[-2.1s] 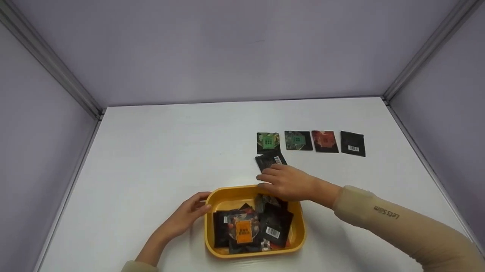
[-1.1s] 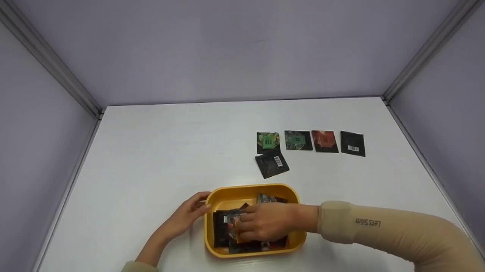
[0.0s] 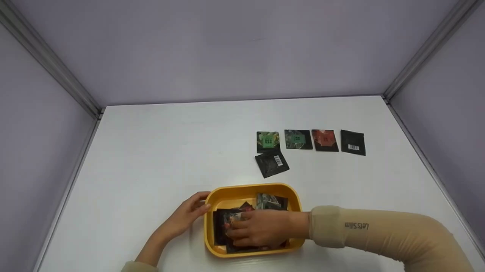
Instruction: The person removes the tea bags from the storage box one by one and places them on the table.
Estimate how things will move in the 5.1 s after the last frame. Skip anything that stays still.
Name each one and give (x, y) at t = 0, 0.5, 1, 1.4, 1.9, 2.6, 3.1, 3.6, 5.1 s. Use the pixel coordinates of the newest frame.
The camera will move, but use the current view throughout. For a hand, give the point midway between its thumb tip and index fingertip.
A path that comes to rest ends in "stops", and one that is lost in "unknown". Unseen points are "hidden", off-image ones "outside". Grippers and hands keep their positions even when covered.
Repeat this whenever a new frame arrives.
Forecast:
orange-label tea bag: (237, 228) (236, 226) (238, 219) (242, 209) (256, 194) (276, 174) (295, 158) (295, 157) (299, 157)
right hand: (244, 243) (238, 242) (238, 236) (242, 224) (252, 208) (274, 180) (291, 163) (295, 156) (292, 162)

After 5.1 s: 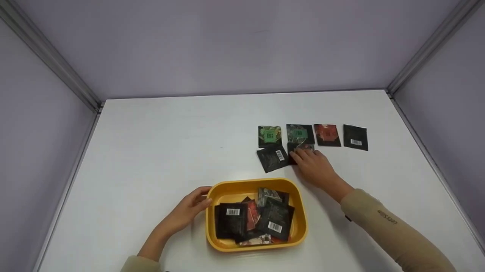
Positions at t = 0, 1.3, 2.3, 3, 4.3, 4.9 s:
black tea bag with barcode: (232, 221) (232, 221) (228, 221) (229, 220) (242, 218) (262, 195)
right hand: (294, 157) (271, 170) (241, 222) (233, 232) (239, 234) (259, 200)

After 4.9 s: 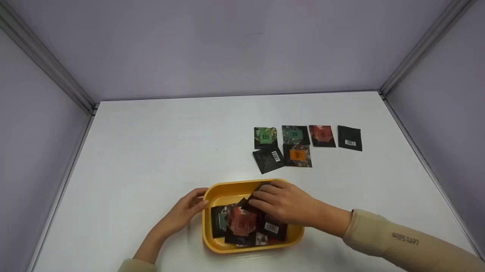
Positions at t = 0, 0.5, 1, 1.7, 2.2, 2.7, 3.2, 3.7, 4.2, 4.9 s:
black tea bag with barcode: (258, 196) (287, 173) (311, 157) (323, 152) (322, 154) (323, 156) (321, 156) (326, 156) stops
right hand: (256, 201) (290, 171) (315, 156) (325, 152) (325, 155) (321, 161) (319, 159) (302, 163) (280, 180) (254, 206)

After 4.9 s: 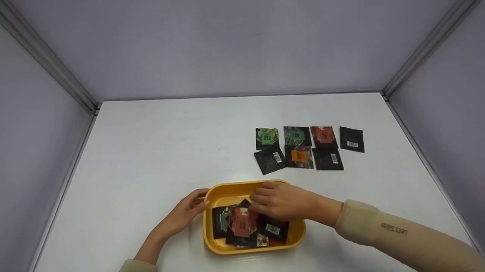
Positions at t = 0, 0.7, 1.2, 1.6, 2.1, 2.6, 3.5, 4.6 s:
red-label tea bag: (242, 225) (238, 226) (237, 226) (235, 224) (236, 224) (240, 215) (277, 172) (348, 142)
right hand: (255, 207) (243, 232) (241, 231) (239, 236) (236, 233) (237, 225) (283, 171) (352, 140)

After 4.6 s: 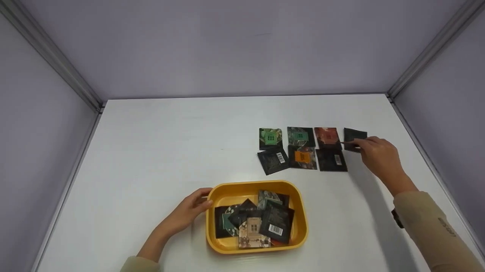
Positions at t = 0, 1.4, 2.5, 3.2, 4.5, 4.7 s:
red-label tea bag: (352, 144) (382, 147) stops
right hand: (356, 142) (378, 151) (356, 150) (316, 167) (266, 218) (263, 221)

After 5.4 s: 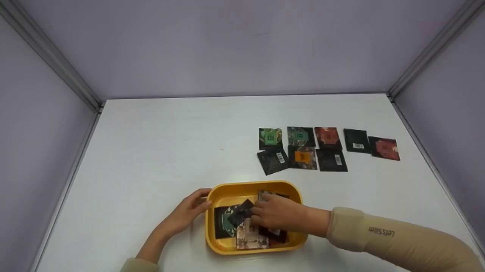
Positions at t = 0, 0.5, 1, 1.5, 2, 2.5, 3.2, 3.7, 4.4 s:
green-label tea bag with black barcode back: (271, 226) (269, 218) (279, 214) (288, 198) (309, 178) (340, 165) (355, 158) stops
right hand: (261, 221) (268, 215) (281, 210) (293, 193) (318, 177) (343, 167) (363, 158) (362, 160) (358, 167)

